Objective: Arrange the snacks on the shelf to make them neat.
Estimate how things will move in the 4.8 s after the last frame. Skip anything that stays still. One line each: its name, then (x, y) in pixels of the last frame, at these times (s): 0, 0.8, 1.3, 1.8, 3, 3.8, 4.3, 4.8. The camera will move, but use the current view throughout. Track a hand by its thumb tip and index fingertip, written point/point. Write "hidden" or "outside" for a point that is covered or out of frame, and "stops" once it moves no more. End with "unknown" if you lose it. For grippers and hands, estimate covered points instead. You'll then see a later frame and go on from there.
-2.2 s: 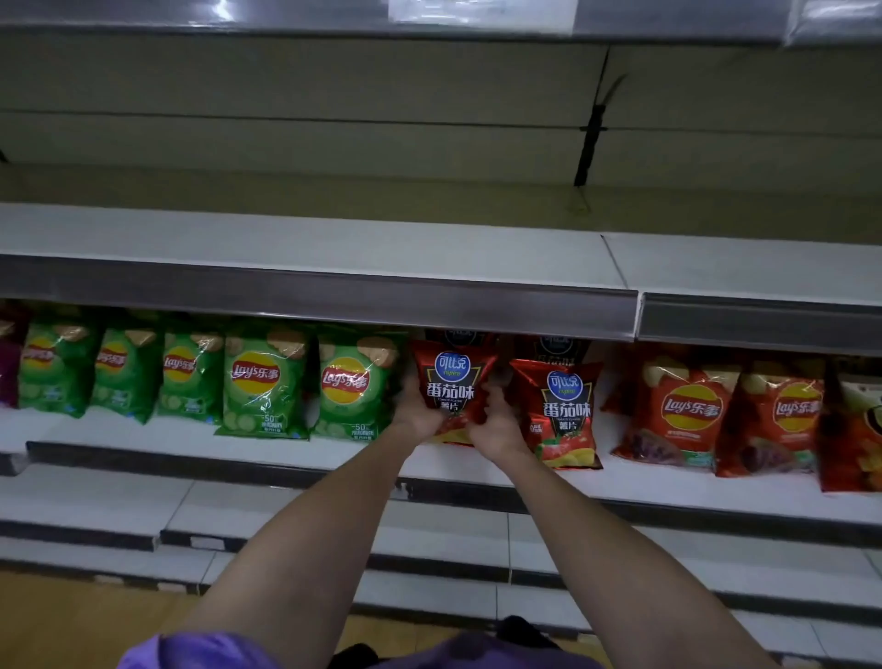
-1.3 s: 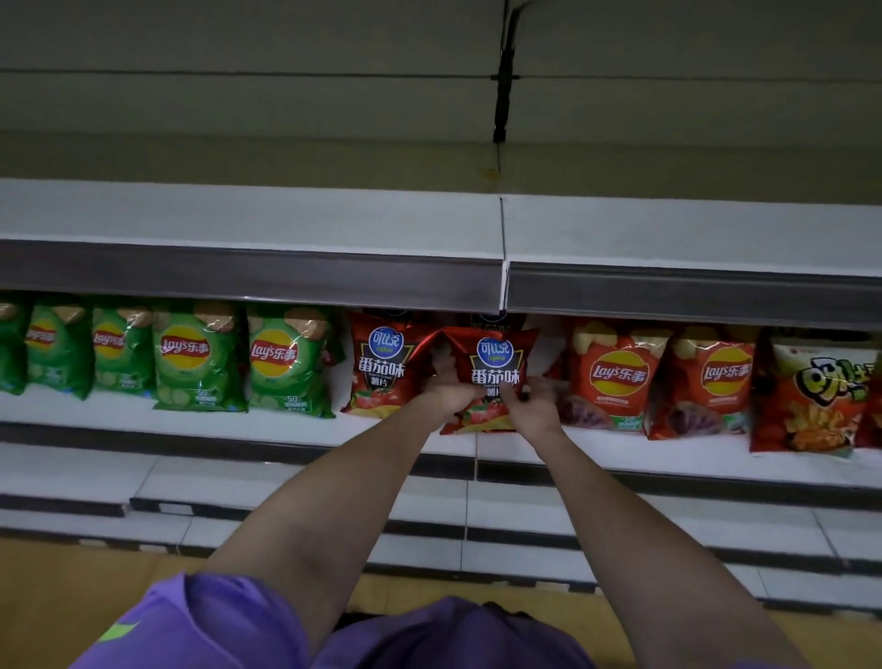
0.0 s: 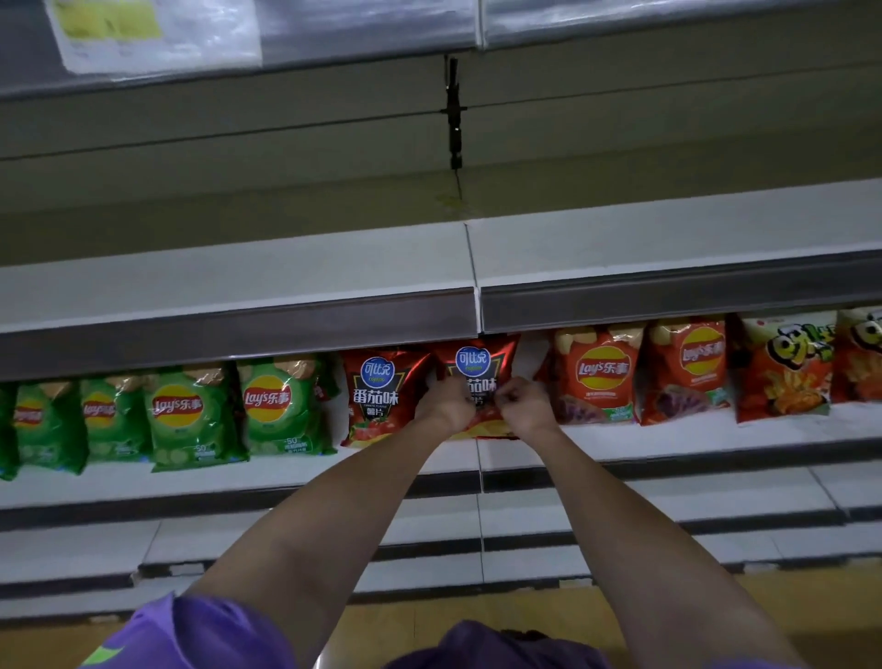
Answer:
left hand: (461, 407)/(468, 405) (619, 393)/(628, 388) (623, 377)/(627, 384) (621, 397)/(621, 364) (614, 411)/(611, 417) (388, 421)/(390, 420) (377, 400)/(347, 367) (379, 401)/(348, 371)
right hand: (501, 398)/(496, 399) (649, 385)/(646, 385) (660, 368)/(671, 369) (694, 378)/(689, 370) (681, 408)/(681, 402) (443, 416)/(440, 406) (385, 388)/(422, 372) (387, 387)/(411, 364)

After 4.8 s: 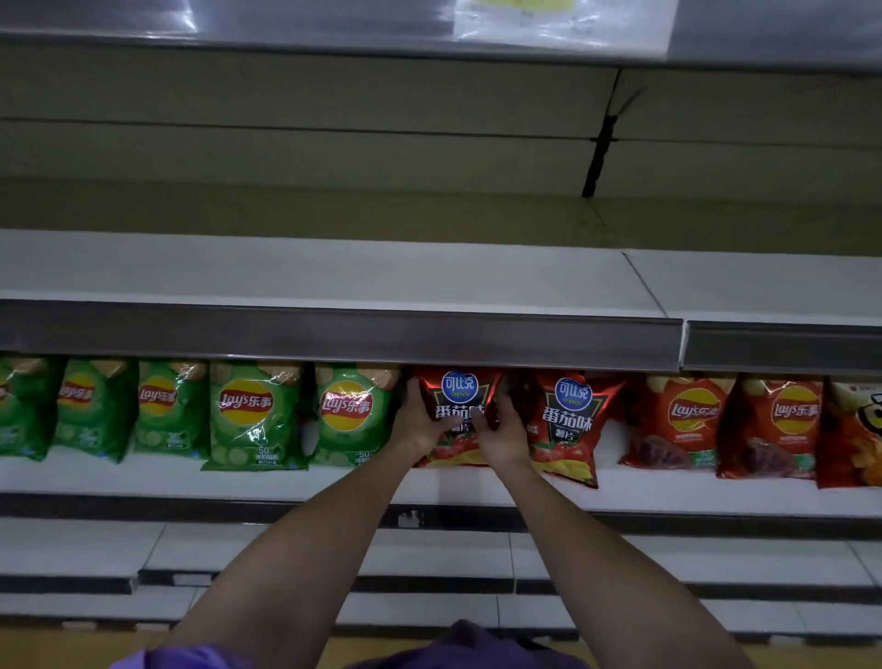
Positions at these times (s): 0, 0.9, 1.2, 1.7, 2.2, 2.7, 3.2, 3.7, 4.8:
left hand: (462, 422)/(427, 387) (456, 436)/(488, 372) (450, 436)/(487, 371) (454, 436)/(491, 372) (468, 461)/(491, 377) (463, 448)/(494, 381) (464, 456)/(493, 378) (478, 462)/(493, 385) (715, 446)/(717, 407)
right hand: (473, 409)/(494, 387) (518, 422)/(548, 381) (520, 447)/(553, 371) (520, 470)/(551, 382) (529, 465)/(552, 382) (544, 465)/(547, 386) (546, 460)/(545, 379) (534, 471)/(543, 381) (757, 478)/(783, 412)

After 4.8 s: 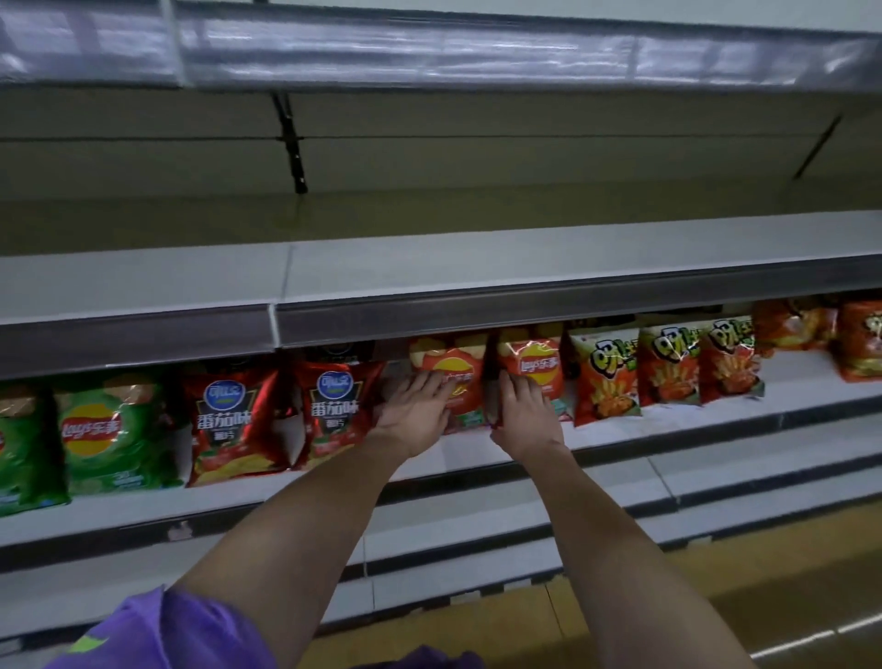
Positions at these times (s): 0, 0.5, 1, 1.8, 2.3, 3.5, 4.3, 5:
red and white potato stick bag: (606, 372) (606, 372) (606, 372) (606, 372) (603, 372) (589, 374) (608, 377) (615, 377)
left hand: (447, 408)/(453, 373) (519, 399)/(522, 369) (467, 416)/(479, 339) (462, 433)/(479, 356) (541, 371)/(536, 349) (614, 404)/(620, 336) (660, 399)/(649, 324) (702, 402)/(689, 327)
right hand: (488, 429)/(505, 369) (548, 424)/(551, 367) (513, 404)/(521, 335) (516, 406)/(509, 337) (564, 401)/(572, 341) (665, 394)/(650, 331) (695, 389)/(685, 333) (742, 381)/(732, 315)

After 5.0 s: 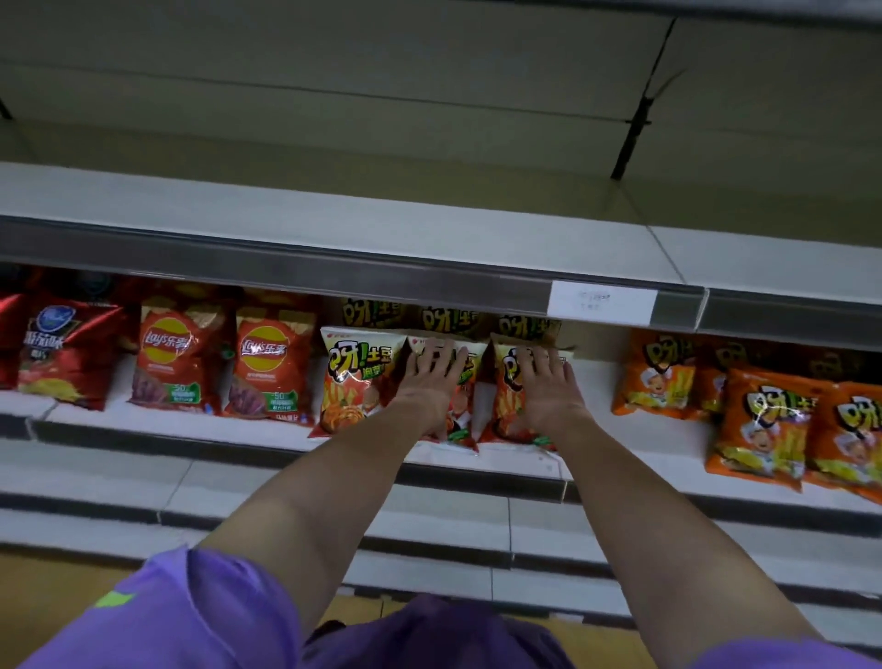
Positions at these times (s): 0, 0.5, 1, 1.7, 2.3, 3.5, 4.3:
red and white potato stick bag: (531, 393) (524, 411) (524, 396) (522, 392) (520, 389) (520, 389) (535, 386)
left hand: (444, 436)/(459, 346) (448, 442)/(457, 355) (440, 421)/(462, 349) (425, 407)/(429, 333) (353, 425)/(369, 339) (373, 401)/(386, 349) (595, 422)/(597, 408)
right hand: (508, 425)/(523, 343) (507, 437)/(514, 372) (516, 425)/(515, 365) (468, 401)/(480, 340) (430, 392)/(422, 335) (439, 408)/(439, 363) (645, 458)/(647, 429)

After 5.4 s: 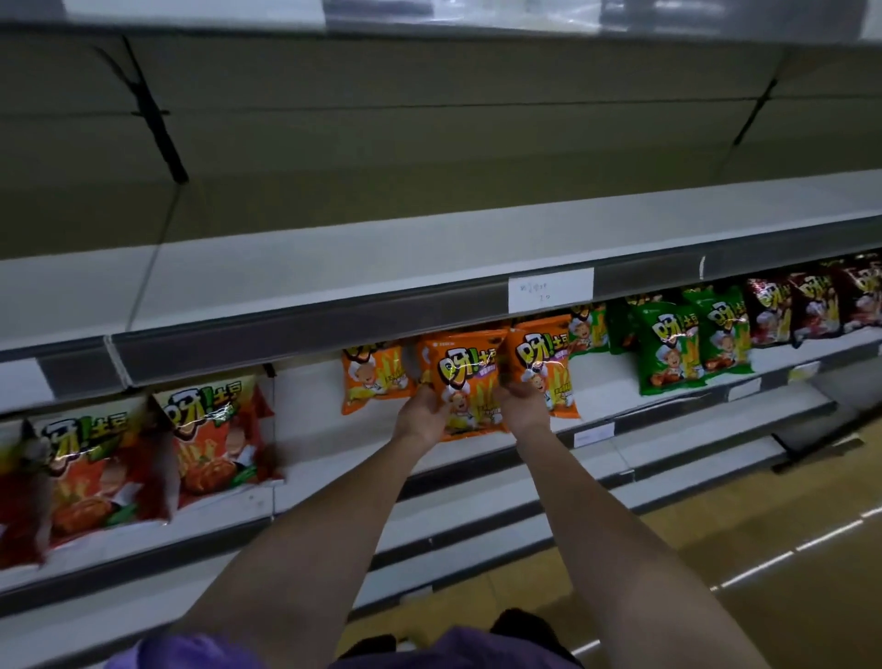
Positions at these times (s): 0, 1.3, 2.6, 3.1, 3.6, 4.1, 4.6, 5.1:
orange potato stick bag: (464, 382) (423, 392) (421, 393) (419, 393) stops
orange potato stick bag: (543, 367) (543, 367) (543, 367) (543, 367) (543, 367) (535, 369) (499, 368) (493, 374)
left hand: (450, 398)/(443, 396) (414, 390)/(399, 389) (418, 395)/(426, 384) (417, 418)/(425, 406) (446, 400)/(455, 393) (557, 371)/(516, 354) (525, 384)/(498, 356) (504, 392)/(517, 381)
right hand: (498, 387)/(497, 391) (443, 383)/(449, 374) (443, 413)/(435, 392) (441, 410)/(432, 402) (494, 394)/(486, 388) (559, 374)/(572, 362) (524, 370)/(522, 352) (528, 385)/(523, 376)

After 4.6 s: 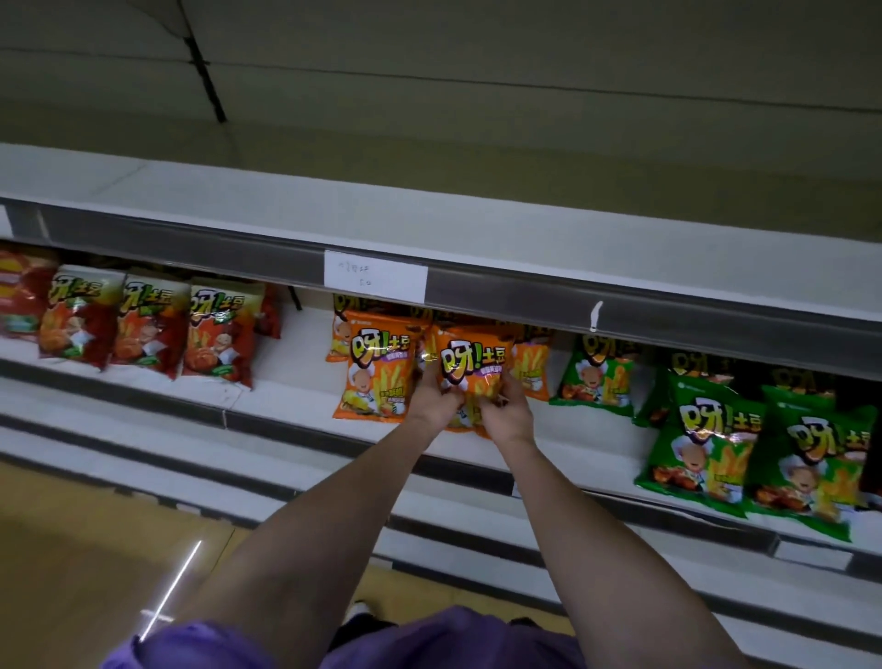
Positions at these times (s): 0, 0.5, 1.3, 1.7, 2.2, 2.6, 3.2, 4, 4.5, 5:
green potato stick bag: (704, 444) (704, 444) (704, 444) (704, 444) (704, 444) (704, 444) (704, 444) (704, 444) (699, 441) (684, 434)
left hand: (464, 398)/(455, 360) (449, 398)/(460, 392) (461, 370)/(466, 367) (440, 368)/(457, 364) (386, 410)/(391, 334) (380, 394)/(396, 325) (411, 370)/(416, 339) (588, 419)/(587, 402) (693, 448)/(673, 438) (707, 458)/(672, 427)
right hand: (476, 385)/(492, 368) (480, 404)/(477, 392) (472, 404)/(466, 391) (462, 373)/(491, 352) (438, 403)/(477, 363) (440, 390)/(487, 362) (447, 385)/(495, 369) (631, 443)/(656, 437) (731, 457)/(745, 462) (718, 456)/(742, 437)

